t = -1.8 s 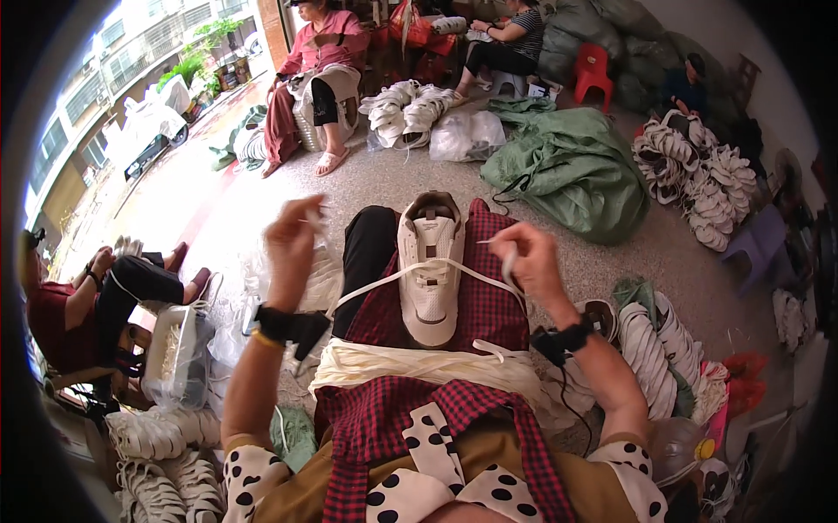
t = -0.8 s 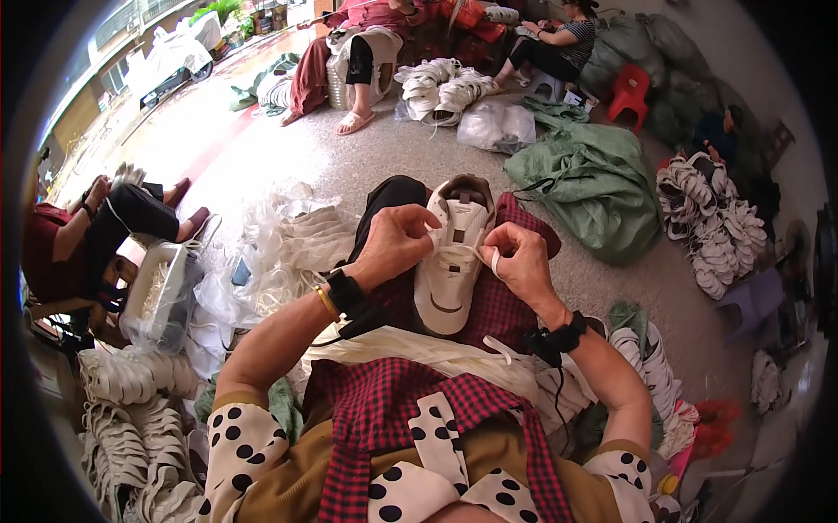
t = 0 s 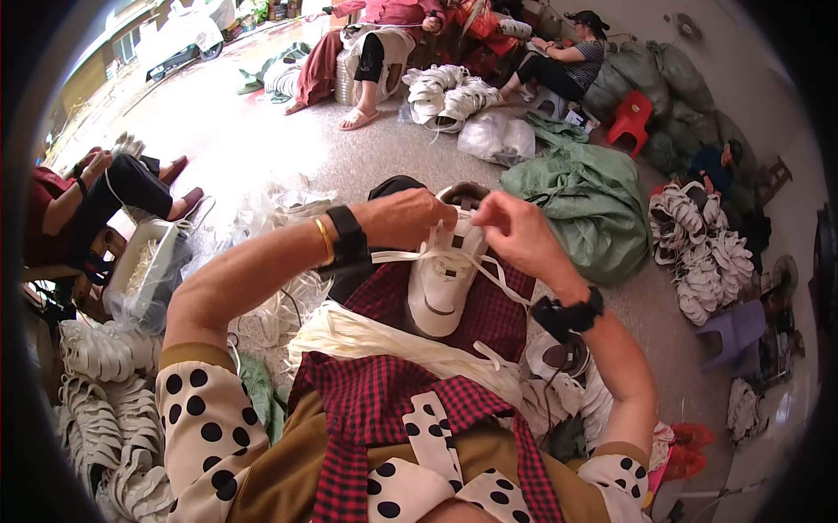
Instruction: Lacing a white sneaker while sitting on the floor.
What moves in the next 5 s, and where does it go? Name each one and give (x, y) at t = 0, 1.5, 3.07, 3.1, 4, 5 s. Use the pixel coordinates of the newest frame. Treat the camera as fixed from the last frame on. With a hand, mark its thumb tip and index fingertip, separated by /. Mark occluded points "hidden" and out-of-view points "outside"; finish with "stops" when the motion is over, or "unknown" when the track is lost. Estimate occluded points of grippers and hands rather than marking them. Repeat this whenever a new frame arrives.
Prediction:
white shoelace: (445, 258) (456, 255) (458, 257) (459, 257) (465, 260) (454, 258)
left hand: (426, 228)/(447, 226) (446, 239)/(443, 234) (451, 241)/(449, 242) (451, 242)/(449, 243) (460, 243)/(459, 228) (463, 235)/(475, 203)
right hand: (487, 230)/(487, 218) (466, 217)/(467, 203) (470, 210)/(458, 210) (469, 210)/(457, 209) (477, 219)/(470, 210) (484, 255)/(494, 249)

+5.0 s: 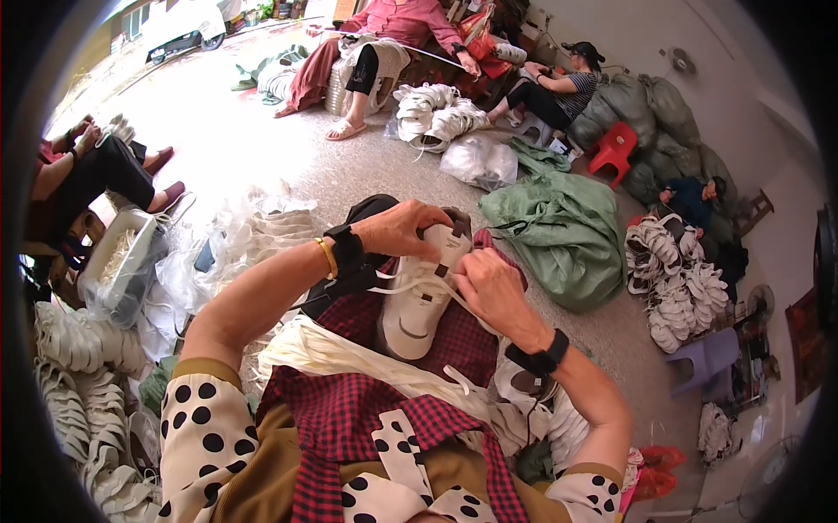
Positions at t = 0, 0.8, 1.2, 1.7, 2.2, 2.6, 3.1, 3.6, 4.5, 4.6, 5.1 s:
white shoelace: (426, 280) (445, 282) (446, 279) (425, 270) (427, 276) stops
left hand: (436, 258)/(450, 226) (435, 275)/(440, 271) (434, 276)/(435, 272) (345, 202)/(350, 205) (393, 200)/(396, 199) (443, 231)/(448, 218) (449, 244)/(436, 236) (449, 241)/(429, 238) (422, 266)/(445, 230) stops
right hand: (456, 279)/(466, 273) (460, 289)/(463, 290) (455, 284)/(461, 290) (465, 283)/(457, 256) (411, 214)/(399, 221) (475, 262)/(465, 264) (450, 275)/(449, 271) (451, 273)/(452, 267) (442, 274)/(445, 269) stops

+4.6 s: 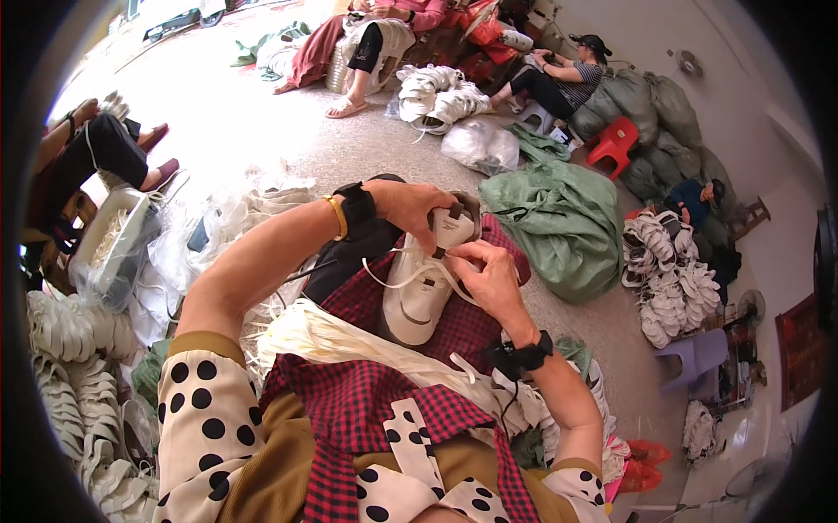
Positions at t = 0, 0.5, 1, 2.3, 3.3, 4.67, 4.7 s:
left hand: (429, 252)/(453, 216) (429, 252)/(456, 219) (431, 240)/(447, 209) (315, 173)/(320, 161) (376, 200)/(361, 205) (423, 244)/(423, 237) (424, 243)/(422, 238)
right hand: (453, 260)/(453, 254) (450, 262)/(451, 256) (452, 260)/(452, 256) (583, 243)/(584, 248) (464, 255)/(466, 249) (458, 262)/(457, 262) (460, 261)/(458, 262)

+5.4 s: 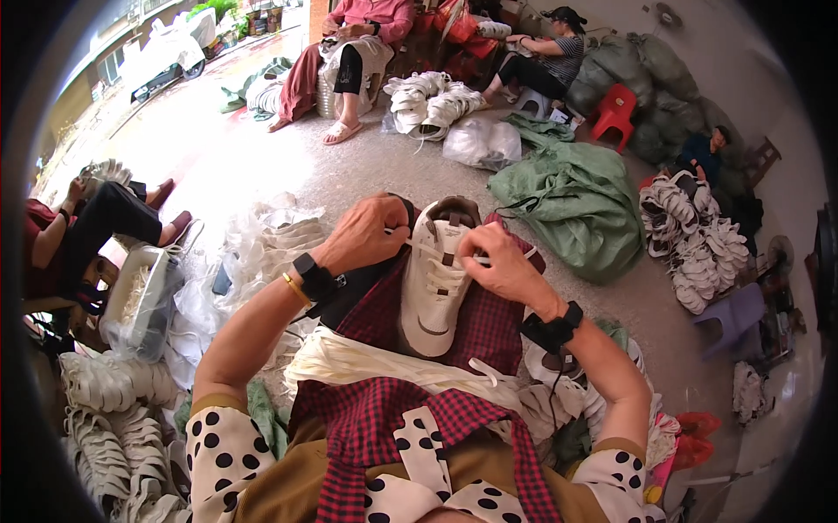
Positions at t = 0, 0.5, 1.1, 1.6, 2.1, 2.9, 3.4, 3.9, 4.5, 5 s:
left hand: (401, 227)/(396, 225) (421, 264)/(431, 255) (422, 274)/(423, 270) (411, 255)/(417, 243) unknown
right hand: (466, 261)/(467, 257) (473, 247)/(483, 246) (475, 254)/(478, 256) (524, 245)/(528, 238) (726, 409)/(709, 409) (657, 300)/(638, 300) (497, 262)/(502, 280) (493, 262)/(497, 279) (488, 257)/(492, 274) (478, 253)/(483, 270)

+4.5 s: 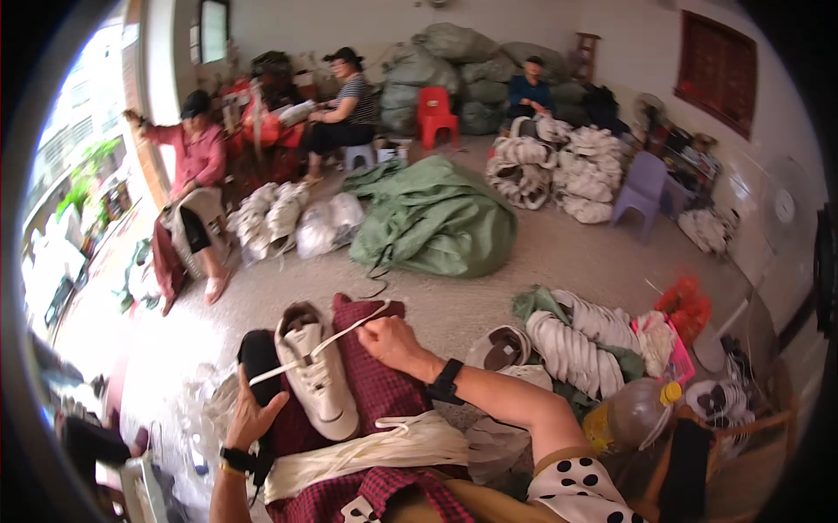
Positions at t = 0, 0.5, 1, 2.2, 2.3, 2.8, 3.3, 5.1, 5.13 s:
left hand: (287, 396)/(243, 364) (282, 398)/(238, 366) (312, 381)/(256, 355) (300, 392)/(246, 361) (299, 392)/(245, 361) unknown
right hand: (362, 328)/(377, 337) (353, 329)/(368, 339) (383, 312)/(404, 319) (371, 326)/(391, 338) stops

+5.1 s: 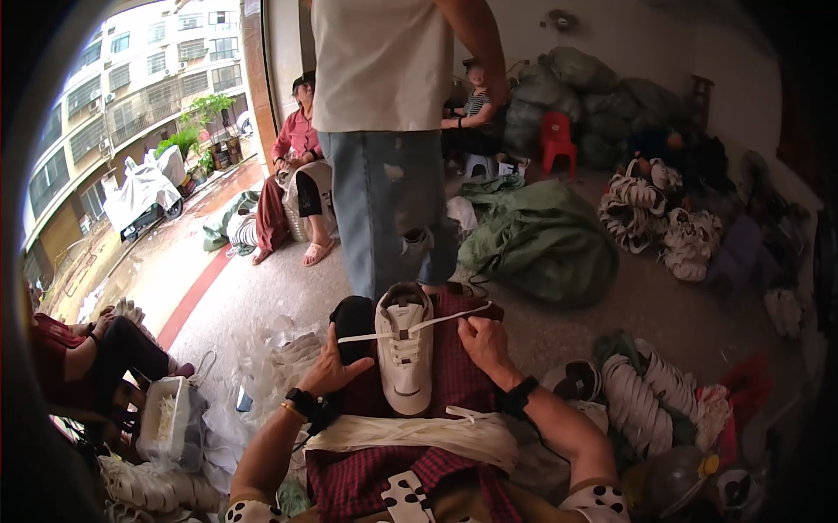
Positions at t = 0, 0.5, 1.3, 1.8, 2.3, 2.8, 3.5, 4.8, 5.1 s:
right hand: (459, 321)/(473, 336) (459, 320)/(472, 336) (459, 319)/(472, 334) (458, 318)/(468, 332) (453, 318)/(463, 332) (440, 328)/(443, 314) (539, 313)/(538, 314) (436, 314)/(437, 316) (440, 331)/(444, 332)

